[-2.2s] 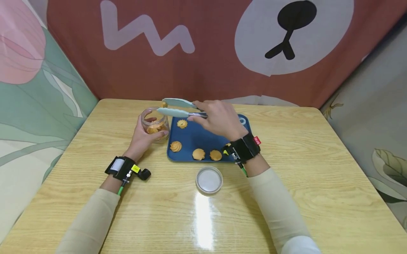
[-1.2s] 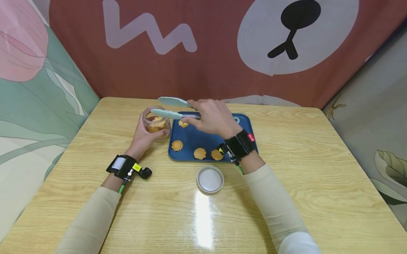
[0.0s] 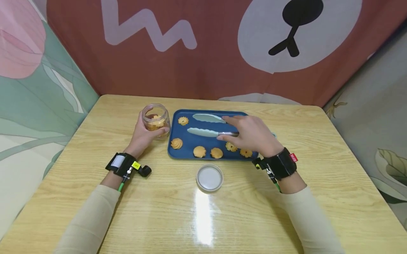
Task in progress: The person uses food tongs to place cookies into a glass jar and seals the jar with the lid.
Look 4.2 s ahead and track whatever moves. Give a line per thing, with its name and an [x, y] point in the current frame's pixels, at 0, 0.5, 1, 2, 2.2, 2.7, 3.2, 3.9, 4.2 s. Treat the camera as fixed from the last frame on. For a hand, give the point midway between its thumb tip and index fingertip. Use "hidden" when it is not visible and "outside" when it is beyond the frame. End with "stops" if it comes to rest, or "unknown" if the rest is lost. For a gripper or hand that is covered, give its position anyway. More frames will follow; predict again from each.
light blue food tongs: [219, 129] [237, 144] [240, 150] [240, 150] [241, 149] [245, 147] [240, 140] [223, 125] [213, 119]
round golden cookie: [217, 152] [217, 152] [217, 152] [215, 151] [217, 151] [220, 149] [214, 141] [197, 126] [186, 119]
right hand: [221, 129] [238, 144] [242, 152] [242, 150] [244, 151] [247, 149] [242, 142] [225, 128] [216, 122]

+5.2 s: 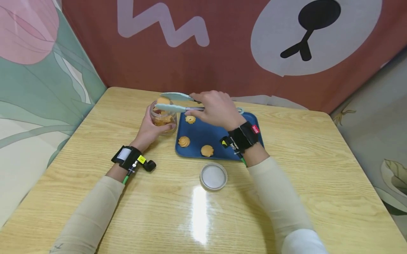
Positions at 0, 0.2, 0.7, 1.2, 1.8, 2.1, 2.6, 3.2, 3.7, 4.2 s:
light blue food tongs: hidden [183, 104] [184, 103] [205, 108] [221, 128] [228, 144] [230, 149] [230, 141] [226, 133] [221, 124]
scalloped golden cookie: [207, 150] [207, 150] [207, 150] [207, 150] [207, 150] [207, 150] [206, 149] [204, 148] [200, 138] [194, 127]

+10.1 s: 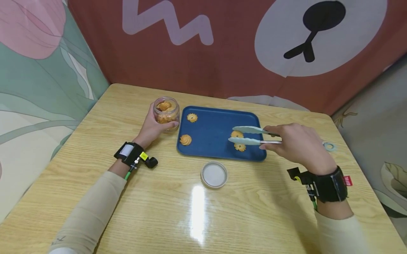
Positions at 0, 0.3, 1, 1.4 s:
light blue food tongs: [264, 137] [254, 129] [228, 111] [210, 105]
flower-shaped cookie: [237, 135] [228, 127] [203, 109] [185, 102]
right hand: [265, 140] [254, 132] [228, 113] [211, 107]

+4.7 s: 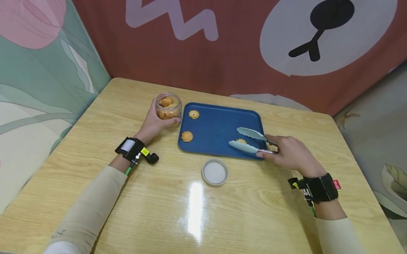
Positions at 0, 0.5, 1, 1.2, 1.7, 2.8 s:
light blue food tongs: [261, 145] [268, 148] [270, 148] [270, 147] [264, 137] [218, 100]
flower-shaped cookie: [241, 143] [241, 143] [241, 145] [241, 145] [235, 135] [188, 100]
right hand: [263, 145] [271, 150] [273, 150] [273, 148] [267, 139] [219, 101]

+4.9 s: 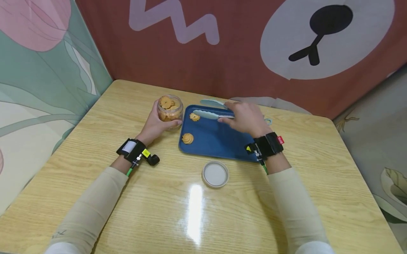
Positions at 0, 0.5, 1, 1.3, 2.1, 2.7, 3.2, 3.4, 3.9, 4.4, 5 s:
light blue food tongs: [222, 112] [220, 120] [219, 120] [219, 121] [221, 121] [223, 120] [223, 116] [222, 113] [214, 107] [204, 104] [199, 105]
flower-shaped cookie: [195, 117] [195, 117] [195, 117] [195, 117] [195, 119] [197, 116] [196, 111] [194, 107] [185, 99] [173, 99] [170, 105]
right hand: [223, 113] [220, 120] [218, 121] [218, 121] [220, 122] [223, 121] [223, 117] [223, 115] [216, 108] [205, 106] [201, 106]

